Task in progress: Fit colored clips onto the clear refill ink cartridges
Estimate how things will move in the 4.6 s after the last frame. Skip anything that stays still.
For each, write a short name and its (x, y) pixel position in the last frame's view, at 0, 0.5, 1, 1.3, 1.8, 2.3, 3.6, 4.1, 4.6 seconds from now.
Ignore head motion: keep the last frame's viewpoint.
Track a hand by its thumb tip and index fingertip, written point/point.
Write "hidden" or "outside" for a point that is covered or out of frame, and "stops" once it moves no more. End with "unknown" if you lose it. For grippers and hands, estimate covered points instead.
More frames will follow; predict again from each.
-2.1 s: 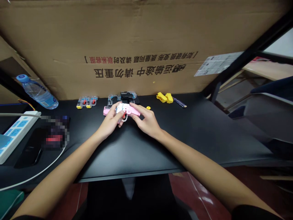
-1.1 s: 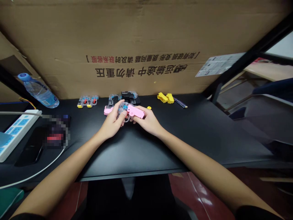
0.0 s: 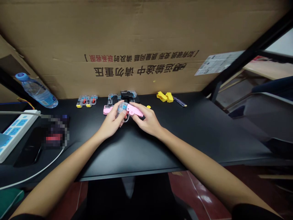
left hand: (128, 111)/(125, 101) (122, 106)/(129, 104) (130, 114)/(128, 112) (130, 113)/(127, 109) (129, 111)/(127, 110) (130, 112)/(128, 111) (129, 111)/(126, 112) stops
right hand: (133, 114)/(128, 103) (132, 113)/(128, 106) (135, 104)/(132, 116) (135, 105)/(131, 108) (129, 116)/(130, 108) (129, 118)/(132, 107) (131, 121)/(132, 110) (131, 120)/(133, 110) (130, 118)/(132, 108)

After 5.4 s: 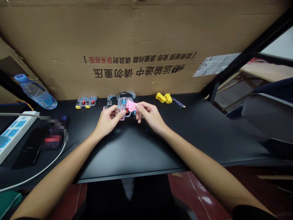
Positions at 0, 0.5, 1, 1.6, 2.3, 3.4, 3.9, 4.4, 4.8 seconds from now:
clear cartridge with pink clip: (127, 107) (125, 106) (128, 101) (120, 101) (120, 100) (108, 102) (115, 104) stops
left hand: (128, 111)/(119, 118) (127, 111)/(123, 114) (126, 112)/(123, 111) (123, 108)/(119, 109) (125, 109)/(121, 110) (106, 103)/(107, 100) (113, 106)/(115, 102) (97, 106)/(98, 102) (97, 107)/(97, 108)
right hand: (134, 105)/(132, 109) (130, 110)/(131, 114) (158, 90)/(154, 94) (135, 106)/(131, 105) (144, 98)/(137, 104) (133, 112)/(133, 121) (131, 114)/(132, 122) (132, 114)/(133, 122) (133, 112)/(134, 120)

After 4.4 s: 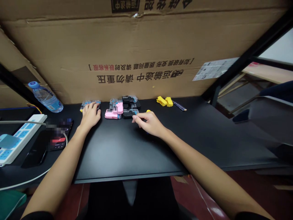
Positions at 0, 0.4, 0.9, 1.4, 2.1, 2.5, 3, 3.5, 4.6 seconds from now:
clear cartridge with yellow end: (96, 105) (96, 108) (96, 103) (132, 132) (125, 134) stops
clear cartridge with yellow end: (84, 106) (84, 106) (84, 106) (84, 106) (84, 106) (95, 118) (109, 135) (106, 128) (106, 128)
yellow plastic clip: (162, 101) (162, 101) (161, 101) (161, 101) (158, 110) (158, 110) (156, 118) (154, 116) (154, 116)
left hand: (99, 110)/(101, 105) (100, 110)/(100, 112) (100, 106)/(99, 105) (132, 137)/(131, 138) (113, 110)/(112, 114) (95, 110)/(95, 108) (114, 132)/(112, 131) (121, 124)/(119, 124) (121, 123)/(120, 124)
right hand: (132, 117)/(134, 124) (134, 115)/(135, 123) (155, 97)/(152, 101) (160, 105)/(159, 100) (156, 108)/(157, 108) (154, 107)/(155, 107) (153, 113)/(154, 114) (162, 105)/(163, 104) (150, 113)/(148, 113)

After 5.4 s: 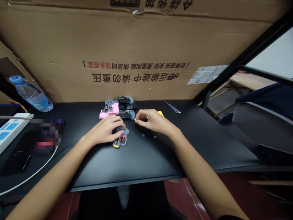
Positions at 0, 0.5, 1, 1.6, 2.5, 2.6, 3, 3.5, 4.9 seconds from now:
yellow plastic clip: (151, 120) (151, 120) (151, 120) (151, 125) (135, 117) (133, 114) (128, 118) (127, 120) (122, 118)
small yellow disc: (136, 120) (131, 126) (131, 126) (131, 129) (131, 128) (126, 121) hidden hidden hidden
small yellow disc: hidden hidden hidden hidden (129, 133) (129, 133) (129, 133) (129, 133) (129, 118)
left hand: (124, 131)/(125, 130) (122, 129)/(123, 129) (122, 129)/(125, 130) (132, 138)/(133, 132) (131, 128)/(132, 128) (128, 123)/(128, 121) (125, 119)/(124, 115) (125, 119)/(122, 117) (120, 116)/(114, 110)
right hand: (136, 121)/(137, 121) (134, 127)/(131, 128) (148, 110)/(150, 113) (147, 123)/(146, 120) (134, 121)/(129, 113) (132, 118)/(129, 109) (126, 121)/(123, 111) (125, 123)/(121, 112) (129, 119)/(126, 120)

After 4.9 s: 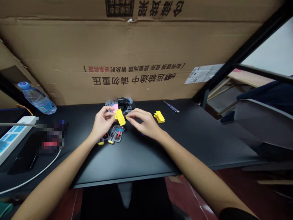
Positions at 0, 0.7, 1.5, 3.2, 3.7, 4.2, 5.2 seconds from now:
clear cartridge with yellow end: (116, 134) (116, 134) (116, 134) (116, 134) (116, 134) (116, 134) (117, 114)
yellow plastic clip: (120, 117) (122, 121) (122, 122) (123, 118) (124, 115) (131, 113) (134, 112)
yellow plastic clip: (159, 117) (159, 117) (159, 117) (151, 117) (148, 114) stops
small yellow disc: (128, 118) (123, 122) (123, 122) hidden hidden hidden hidden
left hand: (120, 116)/(114, 111) (122, 120)/(120, 115) (122, 121)/(121, 116) (124, 122)/(123, 113) (122, 119)/(119, 103) (121, 123)/(122, 116) (122, 117)/(121, 115)
right hand: (128, 119)/(125, 120) (124, 122)/(120, 119) (124, 123)/(120, 120) (146, 103)/(148, 112) (125, 118)/(125, 117) (129, 113)/(129, 113) (132, 112)/(130, 110)

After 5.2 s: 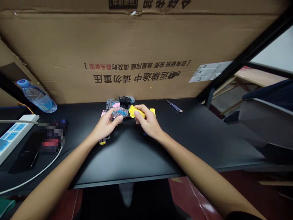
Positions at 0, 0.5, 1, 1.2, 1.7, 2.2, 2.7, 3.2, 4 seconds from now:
yellow plastic clip: (136, 112) (132, 115) (131, 118) (130, 118) (129, 119) (129, 119) (131, 119) stops
left hand: (123, 116)/(122, 114) (123, 114)/(121, 114) (126, 117)/(124, 115) (126, 116)/(125, 116) (125, 118)/(124, 119) (126, 119)/(125, 118) (127, 119)/(124, 117) (127, 118)/(126, 116) (129, 120)/(126, 110)
right hand: (134, 111)/(132, 110) (130, 115)/(126, 111) (129, 116)/(124, 113) (129, 116)/(124, 113) (128, 118)/(121, 116) (127, 118)/(125, 123) (129, 116)/(124, 114) (130, 114)/(125, 109) (131, 114)/(125, 111)

